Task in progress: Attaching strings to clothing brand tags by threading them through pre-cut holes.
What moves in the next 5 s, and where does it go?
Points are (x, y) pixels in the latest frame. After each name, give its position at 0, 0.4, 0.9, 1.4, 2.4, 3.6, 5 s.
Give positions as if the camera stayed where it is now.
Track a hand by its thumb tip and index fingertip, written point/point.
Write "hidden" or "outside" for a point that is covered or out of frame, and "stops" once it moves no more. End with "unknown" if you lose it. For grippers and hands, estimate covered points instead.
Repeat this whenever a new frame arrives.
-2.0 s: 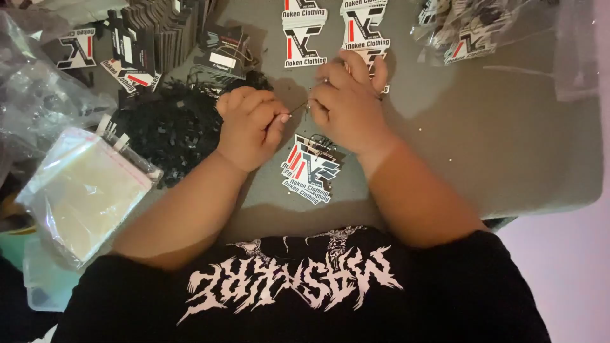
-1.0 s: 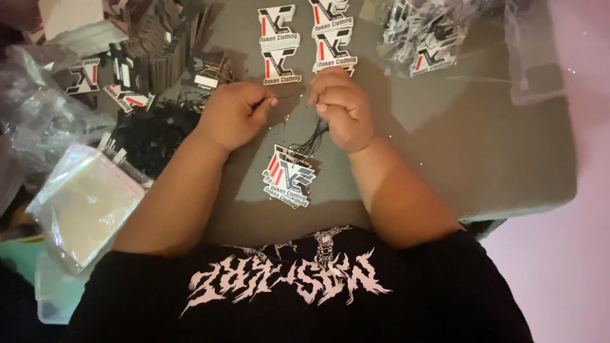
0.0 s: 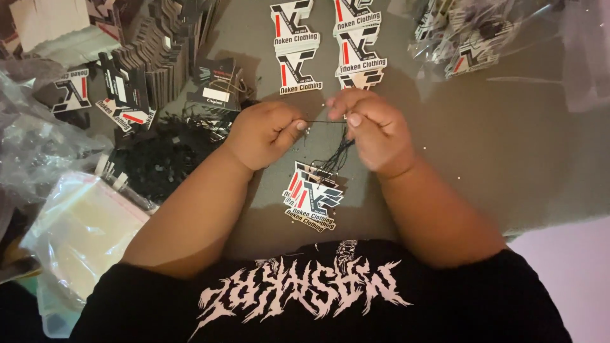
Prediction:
black tag string: (325, 121) (322, 116) (333, 103) (333, 103) (376, 100) (331, 109) (327, 107)
left hand: (304, 123)/(300, 126) (300, 122)/(292, 123) (291, 118)/(291, 113) (288, 115)/(292, 113) (292, 105)/(287, 118) (301, 116)/(298, 94) (294, 108)/(281, 98)
right hand: (349, 116)/(351, 139) (375, 95)/(371, 114) (420, 66)/(401, 91) (390, 81)/(373, 97) (398, 85)/(381, 100) (329, 114)/(320, 105) (329, 118)/(319, 107)

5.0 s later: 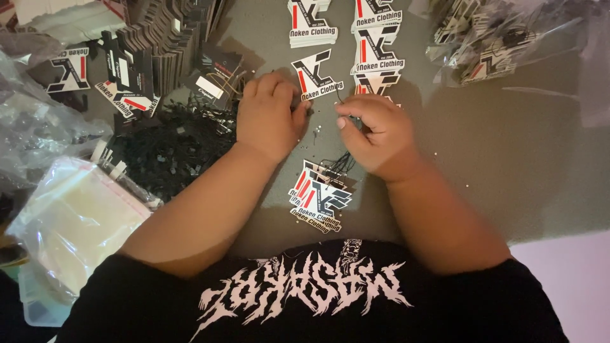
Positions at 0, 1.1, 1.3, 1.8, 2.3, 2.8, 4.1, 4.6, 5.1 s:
white Noken Clothing tag: (315, 75) (329, 116) (323, 109) (332, 132) (332, 132) (333, 133) (321, 114) (332, 125) (310, 135)
black tag string: (343, 107) (353, 123) (362, 111) (335, 106) hidden hidden (356, 119) (352, 120) (348, 122)
left hand: (304, 105)/(291, 93) (320, 124)/(314, 120) (311, 119)/(310, 111) (320, 122)/(320, 125) (323, 121)/(327, 120) (322, 122)/(317, 133) (308, 110)/(310, 105) (328, 130)/(330, 115) (303, 117)/(306, 119)
right hand: (344, 118)/(336, 106) (339, 121)/(339, 119) (353, 110)/(350, 108) (343, 111)/(337, 110) (338, 120)/(334, 120) (338, 124)/(332, 118) (348, 120)/(343, 120) (341, 121)/(342, 123) (354, 124)/(355, 123)

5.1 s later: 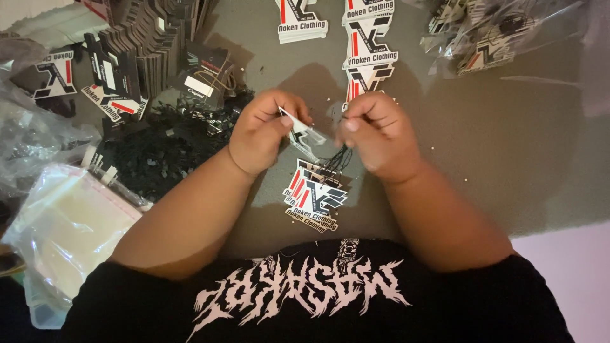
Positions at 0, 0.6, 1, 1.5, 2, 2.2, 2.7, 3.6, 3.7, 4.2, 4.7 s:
white Noken Clothing tag: (302, 134) (321, 157) (320, 148) (313, 110) (323, 125) (325, 125) (325, 124) (325, 129) (324, 132) stops
black tag string: (340, 120) (351, 120) (345, 113) (337, 103) (336, 113) (337, 113) (338, 116) (340, 122) stops
left hand: (295, 116)/(297, 118) (319, 138)/(325, 139) (316, 129)/(321, 129) (302, 102)/(302, 94) (321, 129)/(320, 109) (316, 126)/(321, 107) (316, 130)/(325, 107) (319, 131)/(328, 111) (317, 130)/(325, 112) stops
right hand: (347, 122)/(348, 121) (356, 111)/(363, 104) (324, 132)/(318, 123) (342, 108)/(339, 105) (336, 112)/(333, 117) (335, 112)/(334, 115) (336, 112)/(335, 117) (337, 114)/(336, 121) stops

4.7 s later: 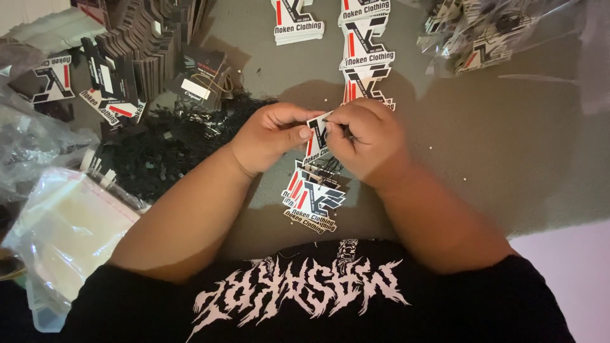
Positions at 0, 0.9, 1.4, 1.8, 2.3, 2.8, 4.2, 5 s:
white Noken Clothing tag: (319, 134) (320, 135) (320, 128) (318, 132) (319, 130) (319, 134) (317, 126) (295, 123)
black tag string: (335, 124) (334, 131) (335, 125) (333, 123) (327, 125) hidden (341, 119) (318, 112)
left hand: (311, 130)/(319, 115) (316, 143)/(322, 121) (312, 134)/(313, 126) (314, 131)/(316, 112) (319, 143)/(308, 126) (315, 125)/(316, 108) (313, 117)/(314, 97) (292, 127)/(309, 87)

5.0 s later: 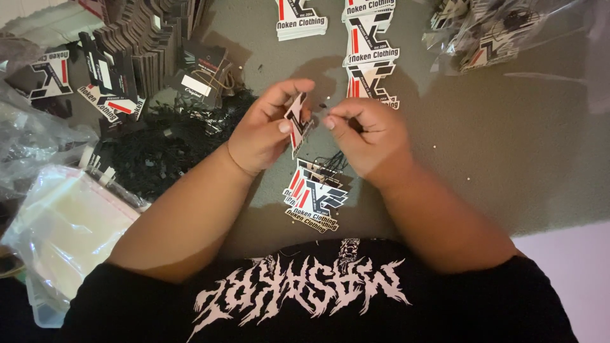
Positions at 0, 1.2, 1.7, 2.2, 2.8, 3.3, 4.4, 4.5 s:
white Noken Clothing tag: (297, 122) (318, 117) (290, 130) (308, 141) (322, 142) (324, 131) stops
black tag string: (321, 111) (334, 109) (322, 121) (330, 125) (339, 139) (346, 149) (313, 113) (312, 112)
left hand: (295, 126)/(312, 84) (306, 108)/(316, 104) (292, 113)/(303, 109) (306, 139)/(318, 129) (319, 134)/(326, 130) (318, 121)/(318, 100) (307, 109)/(310, 110) (304, 108)/(307, 108)
right hand: (329, 118)/(330, 115) (335, 107)/(333, 103) (331, 124)/(332, 106) (327, 128)/(337, 115) (329, 126)/(357, 125) (334, 114)/(337, 106) (332, 123)/(322, 100) (330, 124)/(321, 102)

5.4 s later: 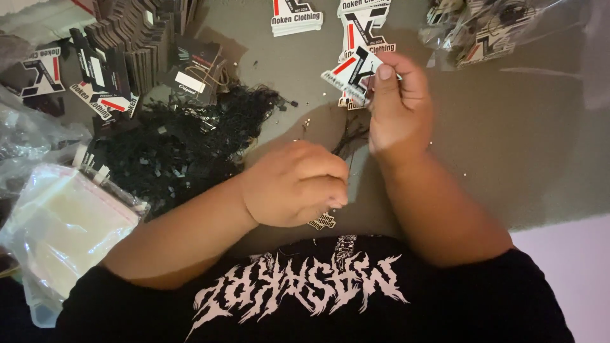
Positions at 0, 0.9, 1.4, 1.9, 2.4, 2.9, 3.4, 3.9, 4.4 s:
white Noken Clothing tag: (355, 74) (312, 127) (330, 142) (315, 186) (316, 179) (312, 176) hidden hidden hidden
black tag string: (360, 157) (330, 120) hidden hidden hidden hidden hidden hidden hidden
stack of strung clothing tags: (322, 219) (322, 219) (322, 219) (322, 219) (328, 204) (322, 199) (296, 175) (296, 185) (294, 183)
left hand: (341, 197)/(337, 199) (305, 134)/(303, 133) (323, 157)/(288, 103) (317, 219)/(273, 175) (334, 204)/(287, 154) (322, 198)/(292, 158) (300, 188)/(305, 147) (288, 191)/(310, 150) (304, 185)/(307, 182)
right hand: (385, 70)/(383, 59) (334, 109)/(328, 104) (342, 127)/(346, 138) (318, 178)/(329, 176) (311, 174)/(342, 170) (316, 184)/(308, 154) (321, 178)/(295, 133) (315, 142)/(319, 147) (310, 146)/(310, 146)

